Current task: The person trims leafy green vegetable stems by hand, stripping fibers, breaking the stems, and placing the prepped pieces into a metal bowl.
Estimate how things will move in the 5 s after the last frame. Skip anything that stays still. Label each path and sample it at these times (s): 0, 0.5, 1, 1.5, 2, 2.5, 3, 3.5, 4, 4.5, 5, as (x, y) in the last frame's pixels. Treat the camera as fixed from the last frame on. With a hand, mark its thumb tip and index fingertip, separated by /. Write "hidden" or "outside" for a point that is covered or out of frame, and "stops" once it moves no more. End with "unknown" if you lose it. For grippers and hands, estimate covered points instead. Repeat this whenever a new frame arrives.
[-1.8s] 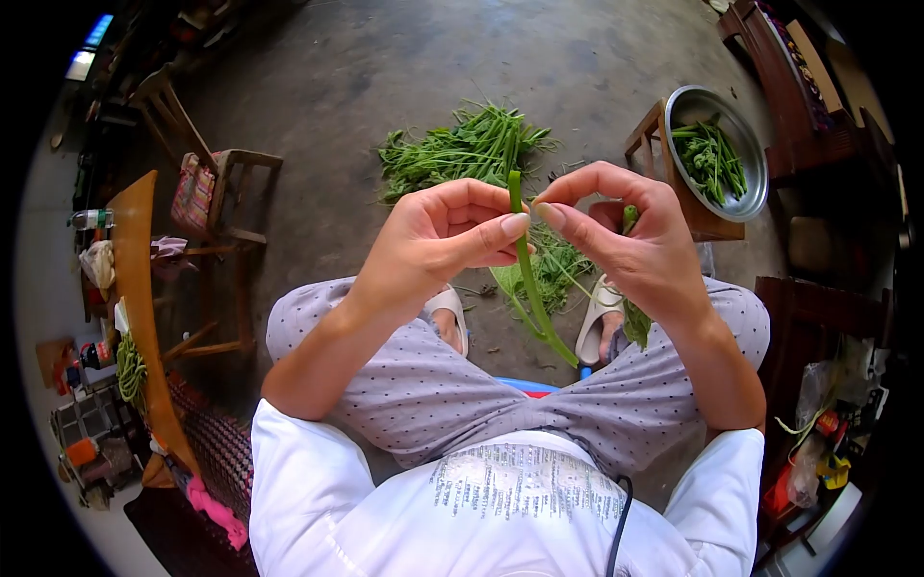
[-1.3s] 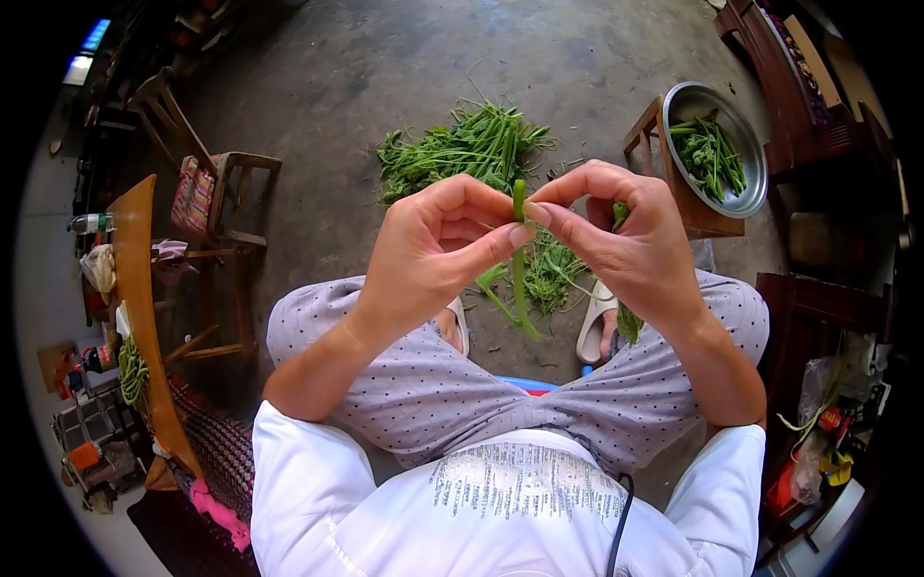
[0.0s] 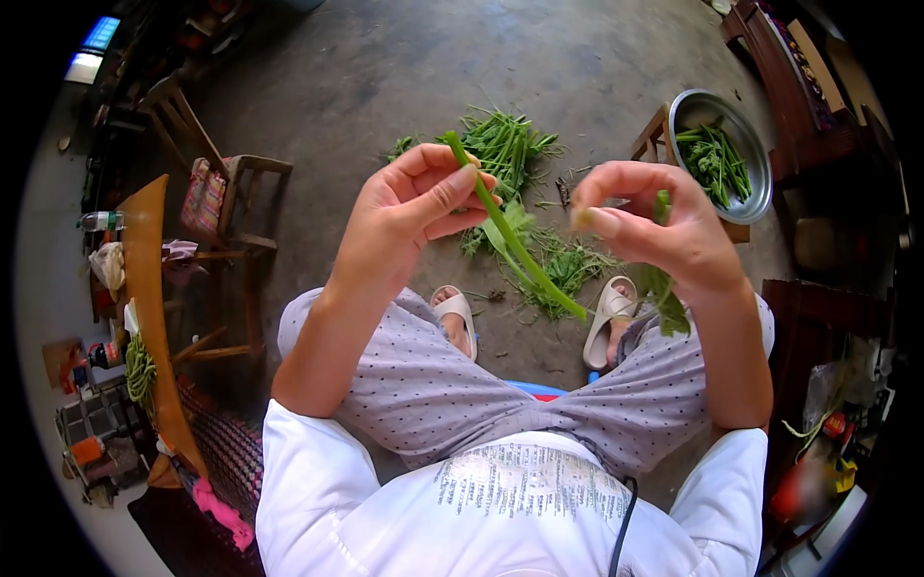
long thick green stem: (508, 237) (510, 261) (516, 240) (528, 208) (522, 246) (498, 236) (446, 198) (464, 200) (509, 156) (502, 157) (511, 152)
leafy green shoot: (663, 263) (690, 259) (656, 272) (656, 275) (647, 271) (658, 260) (707, 278) (605, 297) (622, 294) (638, 241) (640, 236)
broad green leaf with stalk: (510, 234) (566, 259) (541, 229) (513, 173) (562, 242) (542, 207) (478, 155) (485, 179) (558, 135) (541, 155) (558, 220)
left hand: (460, 171)/(472, 160) (494, 199)/(508, 180) (529, 226)/(532, 200) (520, 215)/(533, 193) (497, 189)/(506, 168) (421, 146)/(445, 135) (348, 131)/(364, 106) (379, 126)/(400, 101) (532, 223)/(530, 190) (514, 214)/(519, 189) (524, 231)/(526, 202)
right hand: (589, 220)/(576, 215) (621, 167)/(621, 191) (569, 209)/(559, 205) (574, 217)/(565, 217) (563, 204)/(557, 206) (591, 233)/(584, 236) (601, 285)/(611, 276) (525, 265)/(513, 259) (555, 209)/(544, 211) (587, 207)/(587, 172) (563, 231)/(559, 212)

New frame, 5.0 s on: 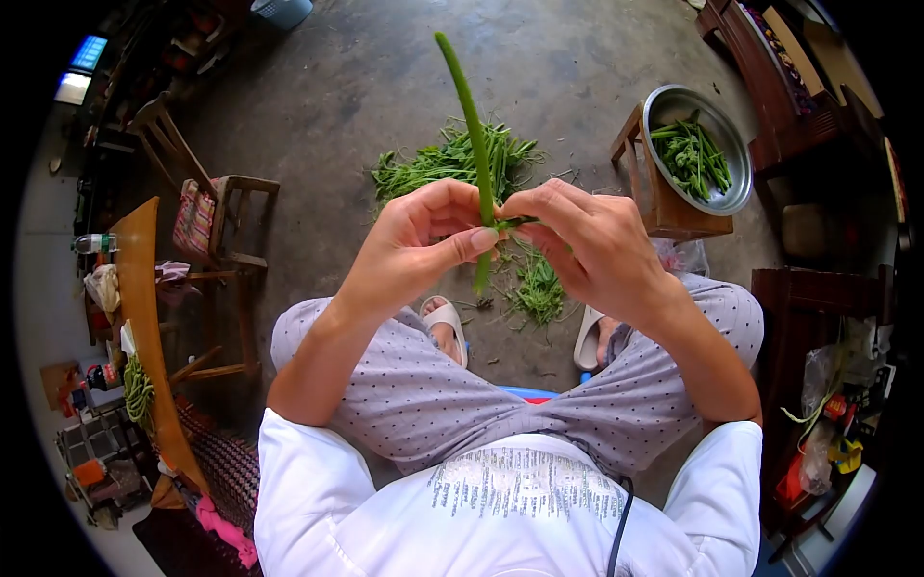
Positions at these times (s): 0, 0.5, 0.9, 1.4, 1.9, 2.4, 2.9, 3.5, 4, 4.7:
long thick green stem: (479, 162) (459, 157) (411, 142) (451, 142) (563, 166) (650, 163) (705, 165) stops
leafy green shoot: (603, 233) (605, 229) (606, 226) (613, 257) (717, 287) (752, 180) (705, 216) (498, 148) (469, 159) (475, 167)
broad green leaf with stalk: (523, 224) (550, 236) (545, 244) (544, 262) (608, 235) (719, 154) hidden hidden hidden hidden
left hand: (489, 236)/(491, 209) (483, 221)/(482, 196) (444, 195)/(446, 173) (462, 195)/(471, 174) (581, 183)/(586, 169) (659, 118)/(645, 104) (678, 215)/(680, 187) (493, 178)/(482, 153) (465, 168)/(462, 152) (474, 166)/(472, 149)
right hand: (529, 234)/(523, 216) (526, 226)/(533, 220) (537, 208)/(538, 202) (552, 171)/(534, 178) (628, 220)/(627, 213) (734, 172)/(734, 161) (720, 118)/(665, 103) (549, 116)/(538, 131) (496, 157)/(494, 151) (539, 125)/(526, 147)

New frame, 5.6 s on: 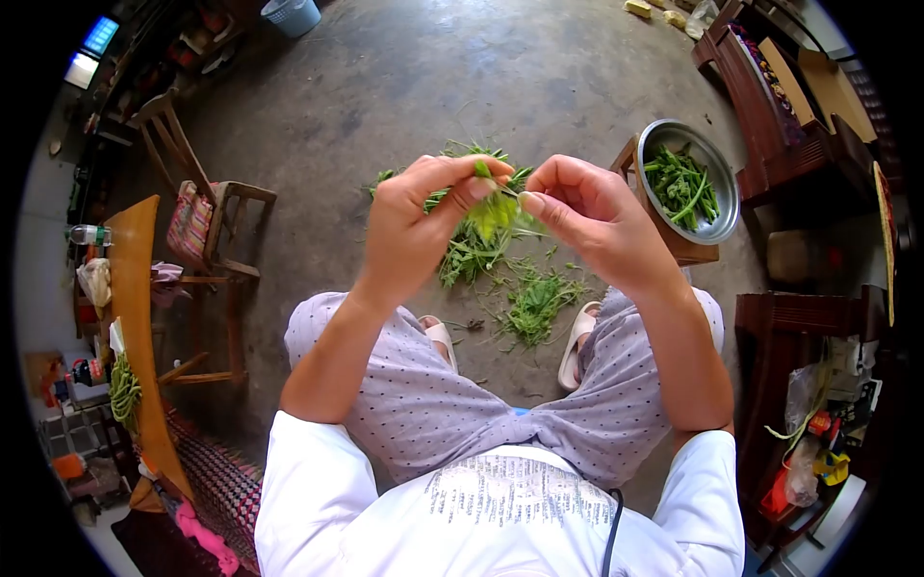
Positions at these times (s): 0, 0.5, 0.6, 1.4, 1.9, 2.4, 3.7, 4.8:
leafy green shoot: (491, 202) (331, 130) (317, 136) (419, 204) (438, 200) (484, 228) (419, 202) (506, 249)
thin green stem piece: hidden (363, 123) (354, 126) (453, 189) (483, 178) (521, 180) (443, 180) (545, 184)
left hand: (490, 192)/(498, 170) (284, 125)/(299, 100) (265, 132)/(279, 108) (419, 163)/(429, 149) (443, 154)/(453, 147) (490, 209)/(487, 198) (423, 142)/(438, 147) (525, 204)/(531, 187)
right hand: (525, 200)/(524, 204) (610, 250)/(605, 248) (622, 256)/(615, 256) (488, 230)/(485, 205) (513, 200)/(505, 196) (548, 174)/(537, 173) (509, 287)/(507, 278) (540, 190)/(541, 200)

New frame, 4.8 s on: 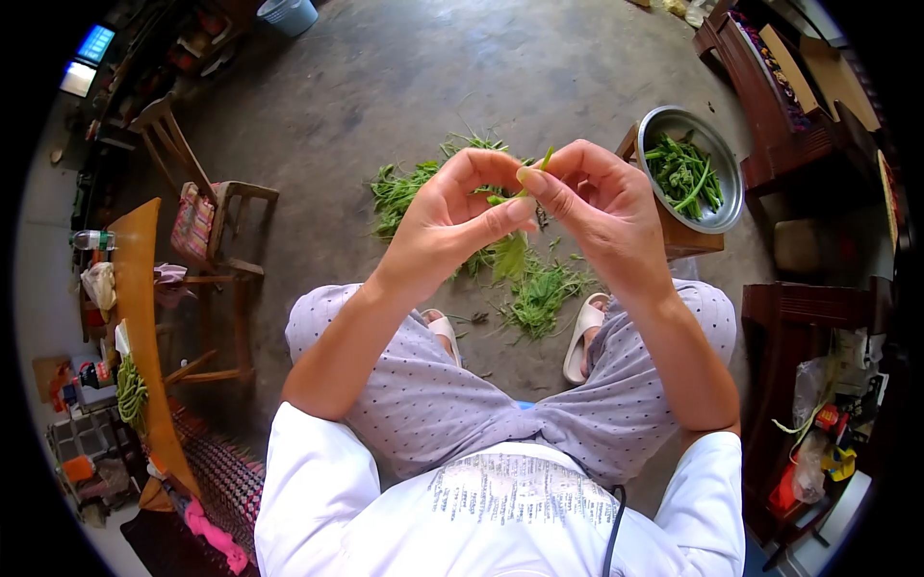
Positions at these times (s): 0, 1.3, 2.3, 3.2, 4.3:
leafy green shoot: (498, 238) (496, 203) (495, 189) (444, 166) (487, 221)
thin green stem piece: (537, 170) (577, 166) (566, 164) hidden hidden
left hand: (516, 191)/(523, 174) (549, 199)/(551, 192) (538, 178)/(534, 173) (493, 141)/(497, 137) (456, 154)/(539, 130)
right hand: (530, 176)/(533, 187) (595, 140)/(582, 160) (559, 174)/(555, 183) (677, 185)/(680, 182) (571, 191)/(569, 168)

